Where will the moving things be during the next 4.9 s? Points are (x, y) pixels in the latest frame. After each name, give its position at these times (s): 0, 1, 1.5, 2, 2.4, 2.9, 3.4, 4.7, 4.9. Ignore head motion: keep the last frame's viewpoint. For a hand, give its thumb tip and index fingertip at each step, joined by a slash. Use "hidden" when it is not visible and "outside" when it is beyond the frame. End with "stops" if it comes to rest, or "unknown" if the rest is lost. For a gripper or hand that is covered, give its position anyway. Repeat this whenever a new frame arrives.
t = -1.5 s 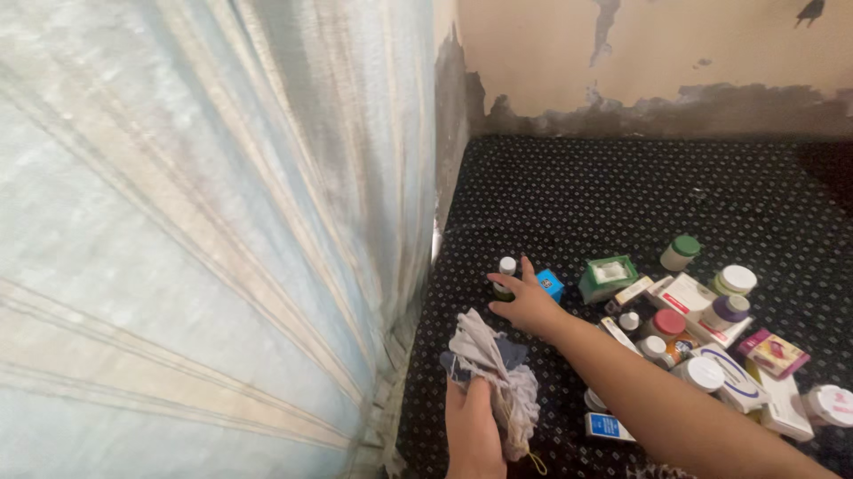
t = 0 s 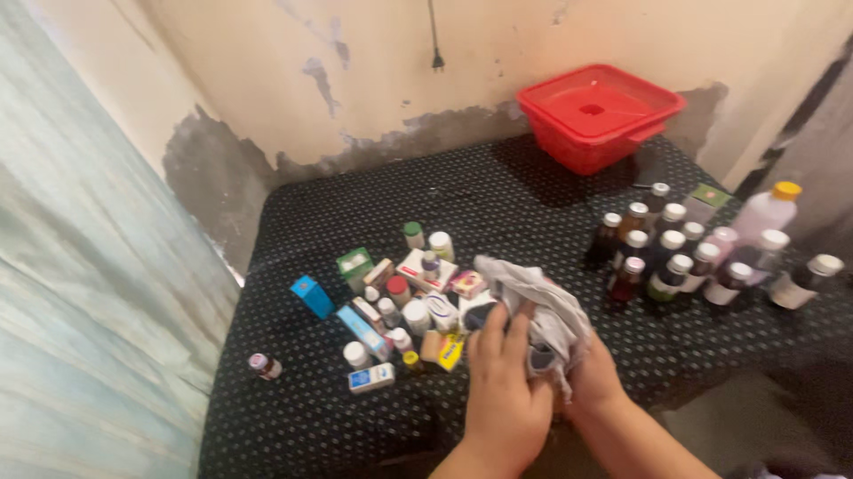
grey cloth rag: (540, 313) (643, 353) (534, 293) (495, 281) (443, 273) (405, 261) (441, 268) (541, 269) (531, 270)
dark syrup bottle with white cap and green label: hidden (654, 295) (581, 266) (522, 243) (460, 246) (435, 264) (472, 304) (590, 216) (587, 210)
left hand: (545, 371)/(525, 310) (650, 399)/(628, 340) (531, 315)/(511, 269) (498, 282)/(502, 262) (442, 267)/(458, 259) (403, 261)/(391, 245) (440, 271)/(437, 253) (535, 267)/(539, 264) (525, 269)/(526, 262)
right hand: (567, 307)/(538, 283) (681, 324)/(661, 292) (573, 303)/(538, 290) (524, 244)/(526, 224) (445, 262)/(468, 221) (415, 279)/(418, 234) (458, 270)/(440, 266) (593, 215)/(594, 203) (582, 215)/(591, 193)

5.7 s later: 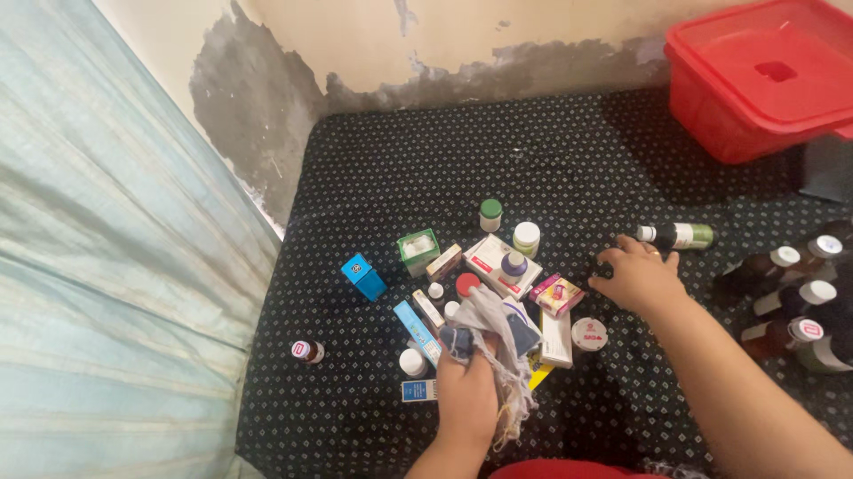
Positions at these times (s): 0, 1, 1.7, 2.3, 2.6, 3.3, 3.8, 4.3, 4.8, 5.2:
grey cloth rag: (493, 339) (667, 326) (671, 328) (486, 365) (483, 395) (565, 351) (699, 313) (838, 322) (812, 331) (745, 312)
dark syrup bottle with white cap and green label: (677, 236) (723, 221) (755, 239) stops
white-lidded jar with green and white label: (478, 328) (478, 328) (478, 328) hidden hidden hidden hidden hidden hidden (748, 326)
left hand: (488, 337)/(490, 316) (662, 325)/(664, 307) (670, 322)/(656, 301) (480, 362)/(461, 331) (472, 407)/(456, 368) (566, 431)/(559, 341) (684, 356)/(671, 272) (835, 387)/(799, 289) (792, 380)/(783, 314) (754, 332)/(746, 293)
right hand: (593, 286)/(603, 261) (699, 256)/(707, 222) (683, 271)/(686, 228) (492, 354)/(482, 304) (511, 342)/(485, 305) (589, 326)/(562, 297) (718, 322)/(672, 278) (829, 311)/(784, 259) outside/(838, 260) (782, 348)/(763, 272)

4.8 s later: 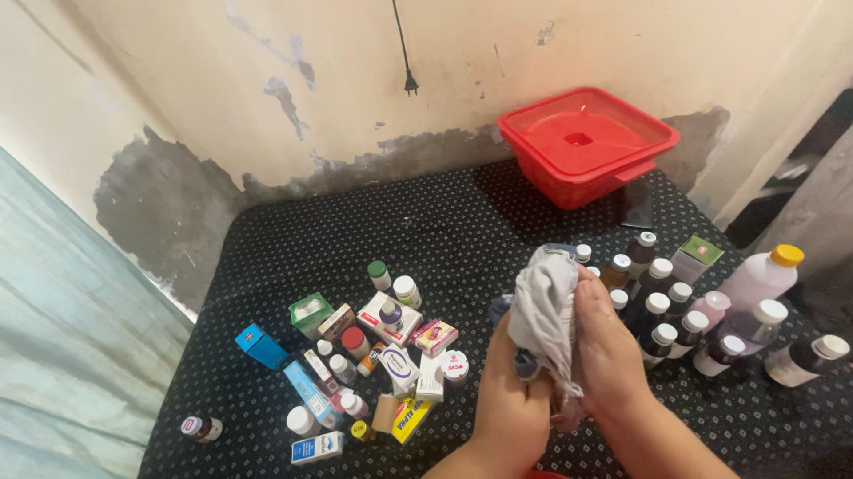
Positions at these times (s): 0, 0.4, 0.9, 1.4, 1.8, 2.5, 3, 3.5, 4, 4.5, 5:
grey cloth rag: (544, 317) (497, 311) (506, 293) (445, 296) (482, 356) (510, 341) (484, 336) (569, 316) (513, 303) (557, 346) (661, 364)
white-lidded jar with green and white label: hidden (531, 326) (581, 313) (594, 314) (552, 356) (565, 328) (566, 315) (562, 322) (557, 329) (600, 352) (641, 369)
left hand: (539, 358)/(526, 308) (499, 324)/(501, 297) (442, 309)/(454, 294) (373, 286)/(403, 269) (431, 279)/(481, 280) (421, 292)/(427, 279) (462, 305)/(470, 296) (560, 367)/(562, 304) (519, 328)/(530, 309) (570, 355)/(571, 334) (645, 386)/(649, 352)
right hand: (587, 283)/(556, 263) (518, 332)/(518, 281) (588, 288)/(605, 254) (600, 293)/(587, 280) (562, 340)/(509, 322) (578, 303)/(529, 289) (580, 289)/(535, 281) (590, 282)/(580, 257) (565, 325)/(558, 286) (571, 361)/(624, 317) (667, 381)/(682, 338)

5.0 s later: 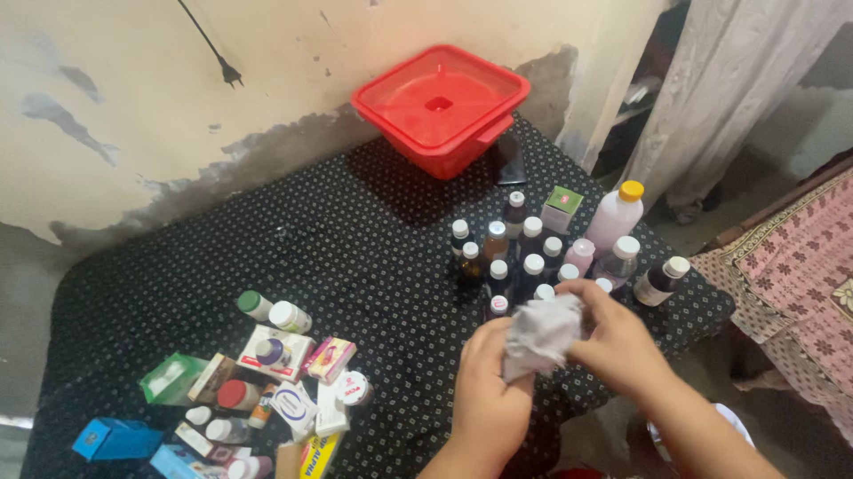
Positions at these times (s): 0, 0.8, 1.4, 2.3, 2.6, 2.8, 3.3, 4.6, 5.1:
grey cloth rag: (540, 335) (460, 376) (372, 477) outside outside outside (341, 442) (431, 430) (355, 373)
white-lidded jar with green and white label: (534, 330) (588, 327) stops
jar with pink-printed white lid: (353, 389) (353, 389) (360, 385) (400, 435) (406, 453) (371, 434) (368, 375) (445, 315) (441, 300)
left hand: (531, 362)/(527, 327) (468, 393)/(462, 363) (354, 477)/(352, 437) outside outside outside/(211, 455) outside/(326, 436) (408, 389)/(434, 369) (342, 365)/(352, 341)
right hand: (555, 341)/(561, 293) (490, 345)/(468, 327) (374, 412)/(365, 385) (377, 435)/(388, 410) (385, 450)/(379, 436) (362, 427)/(347, 397) (363, 387)/(345, 355) (430, 336)/(450, 291) (408, 328)/(426, 277)

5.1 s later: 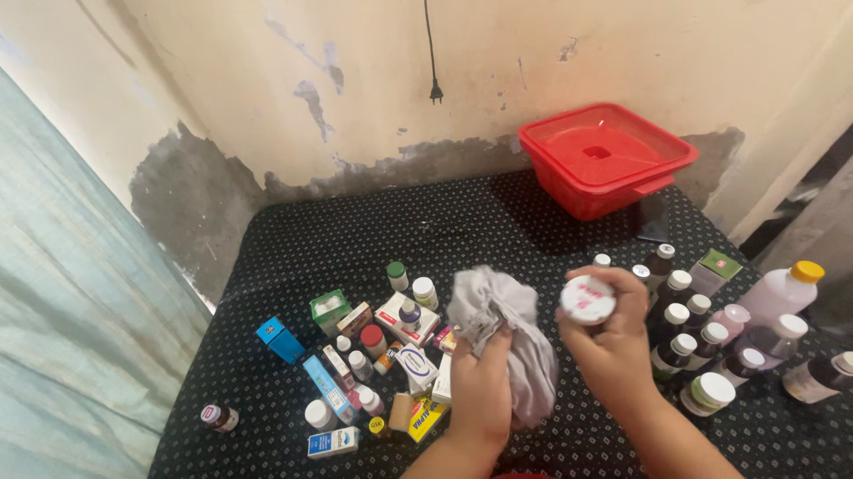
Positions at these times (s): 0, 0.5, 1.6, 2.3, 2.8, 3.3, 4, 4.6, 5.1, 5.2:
grey cloth rag: (507, 335) (545, 322) (766, 368) (789, 384) (665, 372) (479, 382) (384, 365) (389, 307) (345, 261) (352, 247)
jar with pink-printed white lid: (588, 305) hidden (804, 385) (782, 391) (768, 395) (768, 395) hidden hidden hidden hidden
white-lidded jar with green and white label: (424, 293) (424, 293) (424, 293) (424, 293) (424, 293) (424, 293) (424, 293) (417, 292) (423, 261) (412, 269)
left hand: (502, 324)/(508, 311) (555, 357)/(537, 313) (768, 401)/(757, 363) (795, 421)/(775, 381) (673, 408)/(657, 371) (480, 417)/(483, 391) (382, 389)/(388, 370) (391, 327)/(392, 298) (350, 280)/(349, 256) (357, 269)/(338, 238)
right hand: (562, 314)/(596, 274) (543, 377)/(572, 302) (802, 391)/(819, 355) (783, 368)/(786, 349) (655, 351)/(649, 330) (478, 369)/(477, 348) (400, 351)/(401, 329) (436, 295)/(414, 270) (423, 244)/(414, 241) (416, 254)/(407, 247)

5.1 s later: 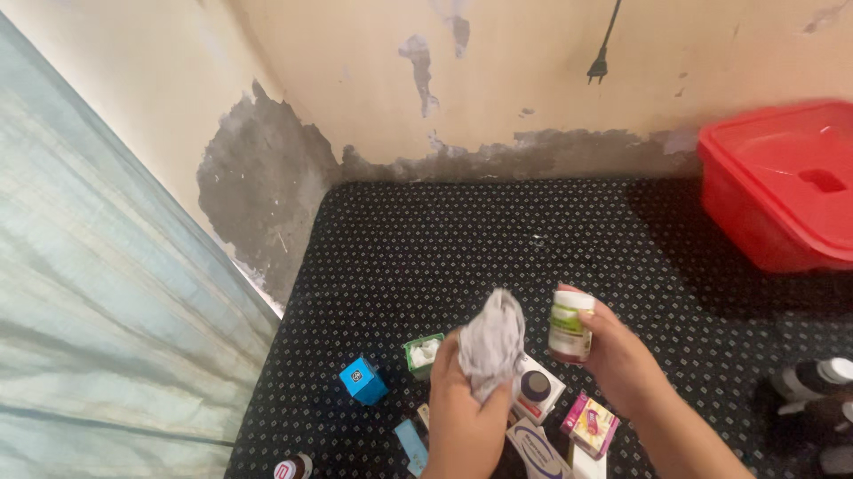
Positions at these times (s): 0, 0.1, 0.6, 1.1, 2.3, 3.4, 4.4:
grey cloth rag: (493, 343) (512, 333) (574, 396) (571, 404) (519, 372) (545, 430) (599, 426)
white-lidded jar with green and white label: (570, 326) (557, 337) (558, 337) (592, 334) (562, 398) (594, 389) (735, 377)
left hand: (501, 378)/(498, 335) (519, 372)/(490, 314) (550, 433)/(550, 373) (579, 451)/(578, 384) (529, 402)/(516, 373) (551, 425)/(558, 405) (609, 442)/(604, 405)
right hand: (584, 311)/(560, 294) (576, 328)/(553, 305) (575, 365)/(561, 317) (603, 344)/(593, 318) (574, 380)/(541, 357) (595, 425)/(591, 357) (722, 384)/(741, 355)

